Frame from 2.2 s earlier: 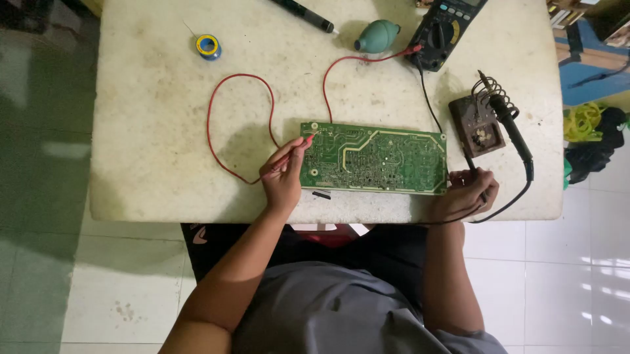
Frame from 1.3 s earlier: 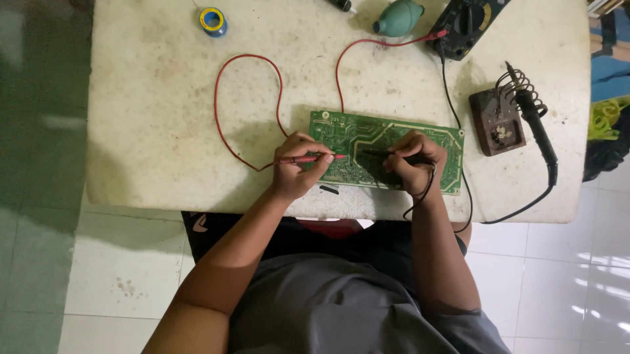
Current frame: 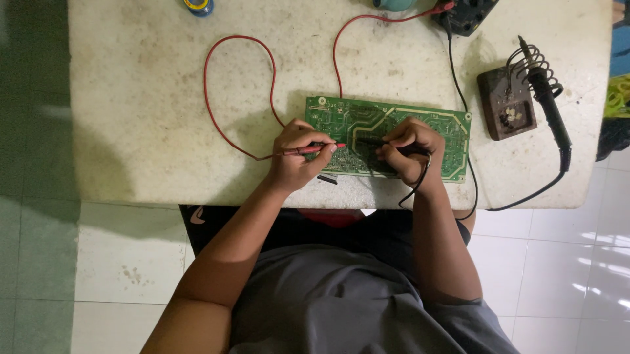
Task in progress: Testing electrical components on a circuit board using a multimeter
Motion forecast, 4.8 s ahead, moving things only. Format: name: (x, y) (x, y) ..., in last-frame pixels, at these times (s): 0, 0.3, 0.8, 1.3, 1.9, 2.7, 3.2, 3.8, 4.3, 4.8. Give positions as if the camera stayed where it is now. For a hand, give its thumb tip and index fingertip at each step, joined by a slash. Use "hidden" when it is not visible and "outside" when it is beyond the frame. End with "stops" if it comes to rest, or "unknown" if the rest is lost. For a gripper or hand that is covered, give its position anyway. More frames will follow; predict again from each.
red multimeter probe: (310, 149) (310, 150) (309, 150) (310, 150) (310, 149) (288, 142) (288, 140) stops
black multimeter probe: (391, 145) (390, 145) (391, 145) (390, 145) (390, 145) (391, 144) (390, 145) (404, 138) (365, 138) (362, 142)
left hand: (333, 146)/(331, 144) (334, 145)/(331, 144) (333, 145)/(330, 144) (333, 145)/(331, 144) (333, 145)/(331, 145) (304, 130)/(301, 132) stops
right hand: (381, 145)/(395, 151) (381, 146)/(395, 150) (382, 145)/(395, 151) (381, 146)/(395, 151) (381, 146)/(394, 151) (382, 145)/(395, 151) (382, 145)/(395, 150) (394, 138)/(406, 142) (359, 141)/(371, 144) (353, 143)/(365, 148)

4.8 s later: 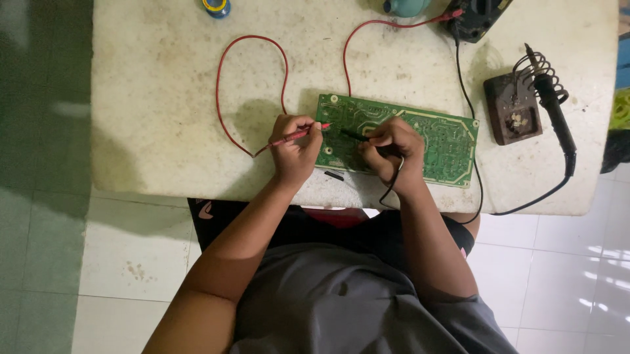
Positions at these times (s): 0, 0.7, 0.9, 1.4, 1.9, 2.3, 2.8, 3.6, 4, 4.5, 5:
red multimeter probe: (299, 134) (299, 134) (299, 133) (299, 133) (299, 133) (299, 133) (299, 134) (284, 148) stops
left hand: (316, 125)/(313, 127) (316, 124)/(313, 126) (317, 124)/(313, 126) (317, 124)/(313, 126) (316, 124)/(312, 126) (315, 124)/(313, 126) (315, 124)/(311, 126) (301, 138)/(298, 138) stops

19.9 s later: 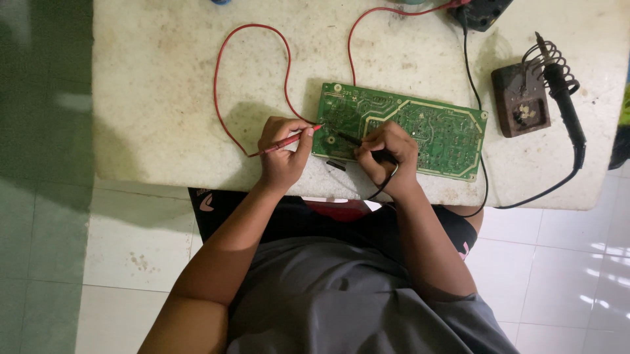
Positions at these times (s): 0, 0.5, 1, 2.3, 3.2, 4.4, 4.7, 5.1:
black multimeter probe: (367, 147) (376, 143) (370, 141) (369, 141) (368, 142) (368, 143) (400, 146) (423, 148)
left hand: (311, 128)/(309, 129) (311, 127)/(309, 128) (311, 128)/(310, 128) (311, 127)/(309, 128) (320, 134)/(316, 132) stops
right hand: (361, 144)/(367, 152) (369, 140)/(375, 147) (362, 140)/(369, 148) (362, 140)/(369, 147) (362, 140)/(367, 148) (361, 141)/(367, 147) (392, 144)/(403, 148) (414, 149)/(426, 153)

